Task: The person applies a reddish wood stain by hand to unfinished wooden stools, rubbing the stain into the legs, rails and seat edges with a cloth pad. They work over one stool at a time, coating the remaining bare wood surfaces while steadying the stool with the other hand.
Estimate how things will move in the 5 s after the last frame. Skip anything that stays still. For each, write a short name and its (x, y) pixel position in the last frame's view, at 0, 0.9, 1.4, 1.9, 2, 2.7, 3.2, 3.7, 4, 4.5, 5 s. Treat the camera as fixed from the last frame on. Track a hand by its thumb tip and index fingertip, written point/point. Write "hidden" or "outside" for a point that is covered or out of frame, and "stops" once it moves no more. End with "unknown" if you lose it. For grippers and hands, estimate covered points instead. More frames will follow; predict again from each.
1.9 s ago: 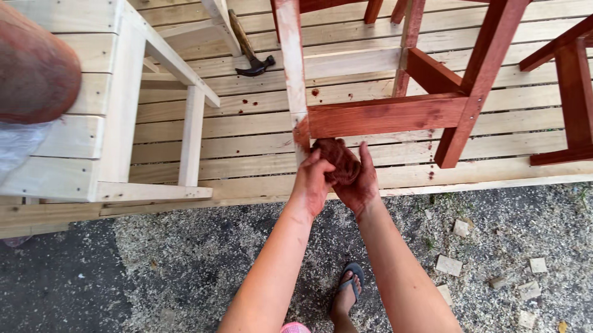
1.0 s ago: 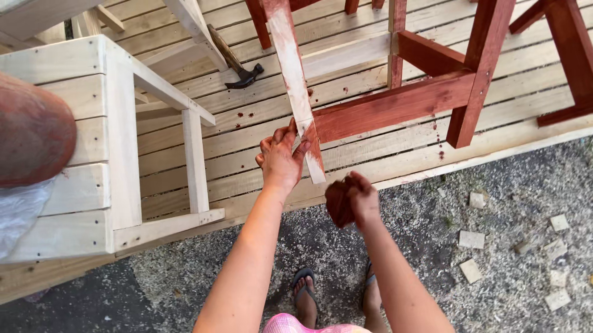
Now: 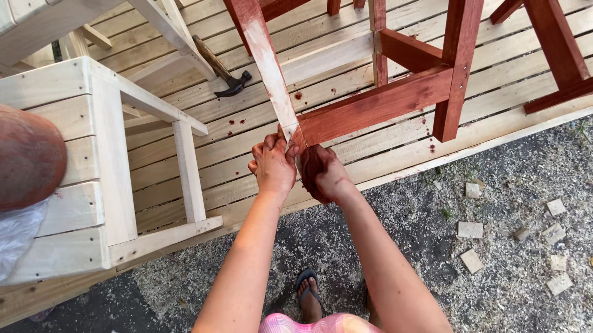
stain-soaked cloth pad: (314, 171) (315, 165) (331, 205) (249, 63) (233, 12) (284, 142) (304, 185) (279, 118) outside (284, 124) (281, 196)
partly red-stained wooden stool: (361, 44) (361, 50) (355, 17) (355, 17) (355, 17) (355, 17) (364, 38) outside outside stops
left hand: (296, 150)/(283, 127) (295, 153)/(286, 141) (284, 155)/(275, 148) (241, 36)/(217, 37) outside (292, 137)/(276, 130) (309, 174)/(296, 173) (279, 98)/(269, 102) outside (289, 125)/(275, 119) (282, 182)/(271, 181)
right hand: (321, 176)/(312, 148) (316, 180)/(311, 153) (336, 201)/(331, 177) (338, 127)/(331, 109) (349, 128)/(343, 111) (358, 142)/(350, 132) (381, 117)/(381, 96) (390, 4)/outside (383, 16)/(368, 14) (377, 70)/(365, 62) (397, 79)/(380, 70)

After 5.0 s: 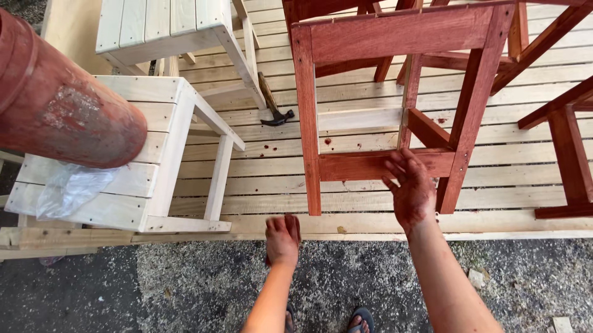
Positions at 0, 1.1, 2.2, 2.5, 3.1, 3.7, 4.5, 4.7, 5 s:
stain-soaked cloth pad: (290, 229) (308, 204) (312, 180) (305, 202) (303, 92) (321, 215) (401, 140) (388, 140) (338, 167)
left hand: (295, 217)/(285, 212) (317, 209)/(313, 200) (317, 188)/(315, 178) (312, 192)/(303, 186) (307, 99)/(299, 77) (326, 211)/(317, 202) (298, 116)/(284, 109) (297, 117)/(285, 109) (289, 118)/(280, 112)
right hand: (416, 162)/(404, 150) (408, 198)/(403, 188) (414, 202)/(411, 192) (414, 203)/(410, 193) (411, 184)/(406, 174) (403, 199)/(393, 191) (405, 133)/(407, 115) (389, 135)/(384, 120) (324, 158)/(315, 163)

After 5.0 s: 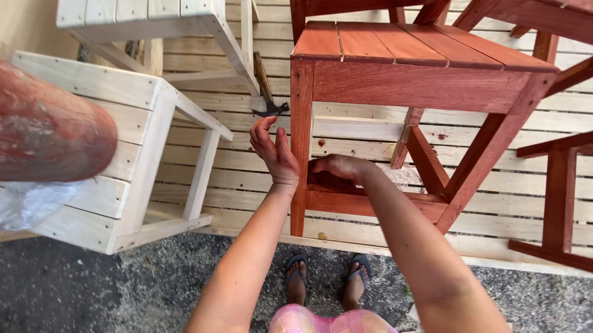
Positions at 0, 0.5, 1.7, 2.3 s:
stain-soaked cloth pad: (329, 178) (349, 190) (378, 191) (342, 170)
right hand: (315, 168)/(306, 169) (338, 183)/(331, 187) (351, 190)/(349, 192) (343, 146)/(330, 149)

